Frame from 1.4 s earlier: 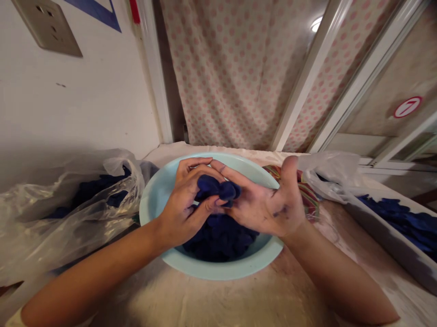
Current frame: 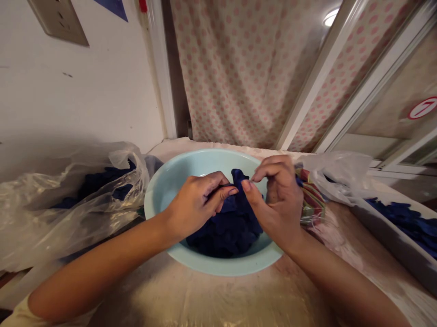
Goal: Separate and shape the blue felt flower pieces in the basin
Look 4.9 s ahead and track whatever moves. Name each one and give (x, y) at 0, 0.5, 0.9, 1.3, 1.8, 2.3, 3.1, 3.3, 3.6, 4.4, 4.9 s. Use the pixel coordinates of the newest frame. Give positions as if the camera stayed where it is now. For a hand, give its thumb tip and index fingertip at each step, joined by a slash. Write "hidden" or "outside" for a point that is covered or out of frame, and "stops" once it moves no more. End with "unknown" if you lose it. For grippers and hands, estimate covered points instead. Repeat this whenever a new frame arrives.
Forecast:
stack of blue felt flowers: (237, 184) (231, 174) (228, 184) (228, 191) (232, 189) (235, 186) (234, 190) (236, 193) (232, 185) (234, 184) (224, 178)
left hand: (235, 189)/(226, 200) (230, 185)/(237, 188) (230, 190)/(231, 202) (224, 192)/(225, 204) (230, 189)/(229, 202) (232, 191)/(231, 202) (232, 190)/(236, 201) (232, 190)/(237, 202) (224, 172)/(230, 194) (231, 185)/(228, 181) (216, 172)/(223, 167)
right hand: (243, 183)/(252, 181) (238, 188)/(237, 175) (233, 202)/(234, 187) (230, 218)/(233, 192) (240, 188)/(235, 204) (234, 193)/(245, 198) (235, 186)/(247, 200) (241, 179)/(248, 199) (233, 190)/(237, 191) (248, 169)/(247, 162) (242, 181)/(233, 178)

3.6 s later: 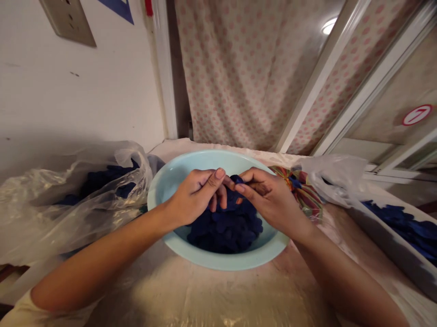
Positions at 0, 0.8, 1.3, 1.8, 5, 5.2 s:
stack of blue felt flowers: (234, 183) (235, 184) (226, 177) (230, 187) (185, 167) (198, 175)
left hand: (227, 170)/(232, 192) (233, 183)/(230, 180) (219, 171)/(226, 166) (235, 183)/(231, 195) (190, 166)/(202, 167) (204, 178)/(212, 180)
right hand: (236, 188)/(239, 189) (249, 169)/(248, 162) (244, 180)/(235, 177) (238, 178)/(245, 192) (330, 231)/(335, 236) (327, 224)/(330, 231)

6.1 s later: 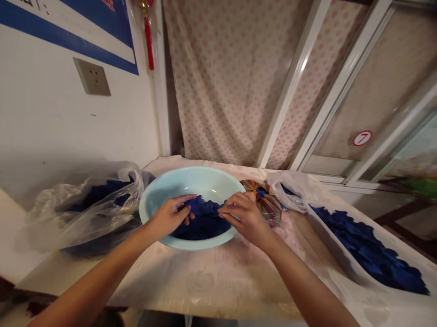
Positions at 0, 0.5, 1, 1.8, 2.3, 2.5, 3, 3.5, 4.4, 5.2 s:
stack of blue felt flowers: (190, 205) (191, 183) (193, 185) (192, 189) (192, 191) (191, 192) (195, 191) (193, 195) (191, 190) (191, 196)
left hand: (194, 205)/(199, 196) (193, 185)/(198, 178) (197, 189)/(201, 177) (198, 196)/(200, 182) (198, 198)/(202, 187) (198, 197)/(201, 188) (199, 197)/(202, 193) (199, 200)/(203, 191) (198, 195)/(199, 183) (197, 202)/(205, 191)
right hand: (220, 215)/(217, 214) (199, 192)/(195, 190) (200, 189)/(196, 190) (198, 193)/(198, 194) (196, 197)/(201, 198) (196, 198)/(203, 198) (202, 186)/(205, 193) (204, 185)/(208, 195) (206, 181)/(210, 181) (194, 198)/(198, 196)

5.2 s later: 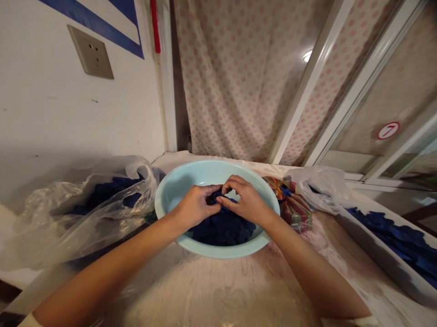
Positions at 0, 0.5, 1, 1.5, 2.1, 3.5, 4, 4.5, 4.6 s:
stack of blue felt flowers: (214, 196) (217, 195) (215, 193) (218, 193) (215, 187) (223, 188) stops
left hand: (223, 203)/(231, 190) (225, 203)/(230, 190) (224, 199)/(225, 185) (226, 200)/(226, 182) (221, 192)/(220, 179) (221, 189)/(217, 198) stops
right hand: (219, 199)/(224, 197) (220, 194)/(226, 197) (223, 194)/(226, 198) (225, 194)/(232, 195) (232, 182)/(236, 191) (233, 176)/(233, 176) (232, 177)/(237, 189) stops

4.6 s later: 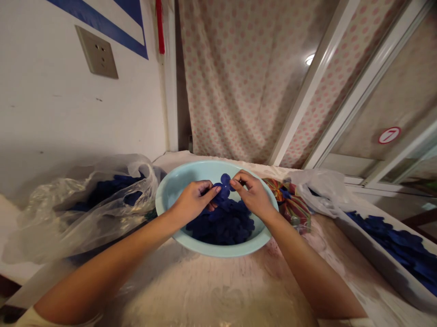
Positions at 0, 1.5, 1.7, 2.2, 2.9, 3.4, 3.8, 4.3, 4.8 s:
stack of blue felt flowers: (223, 188) (219, 195) (217, 194) (217, 196) (218, 192) (217, 193) (216, 194) (210, 176) (210, 176)
left hand: (221, 187)/(215, 198) (222, 194)/(218, 198) (222, 196)/(218, 201) (225, 196)/(216, 202) (222, 188)/(214, 196) (222, 187)/(215, 194) (221, 192)/(222, 193) (211, 176)/(210, 171) (212, 178)/(212, 172)
right hand: (233, 178)/(236, 187) (224, 193)/(223, 193) (223, 195)/(222, 193) (227, 195)/(225, 193) (232, 186)/(232, 189) (242, 179)/(241, 174) (228, 191)/(225, 193) (230, 201)/(228, 203) (228, 199)/(230, 205)

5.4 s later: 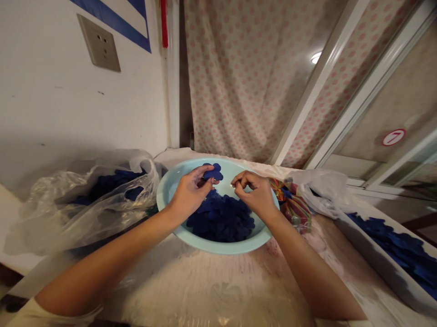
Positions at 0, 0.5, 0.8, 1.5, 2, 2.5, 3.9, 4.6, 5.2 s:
stack of blue felt flowers: (213, 173) (218, 179) (220, 179) (214, 174) (220, 180) (220, 182) (221, 190) (218, 187) (222, 189)
left hand: (215, 178)/(214, 168) (222, 187)/(224, 176) (224, 189)/(226, 178) (214, 175)/(215, 169) (221, 184)/(223, 177) (226, 191)/(227, 178) (222, 199)/(227, 187) (221, 189)/(218, 173) (223, 185)/(221, 196)
right hand: (238, 185)/(243, 190) (228, 190)/(219, 184) (230, 188)/(223, 187) (221, 197)/(222, 199) (230, 187)/(221, 186) (227, 190)/(230, 192) (236, 179)/(238, 183) (233, 179)/(239, 175) (225, 188)/(233, 194)

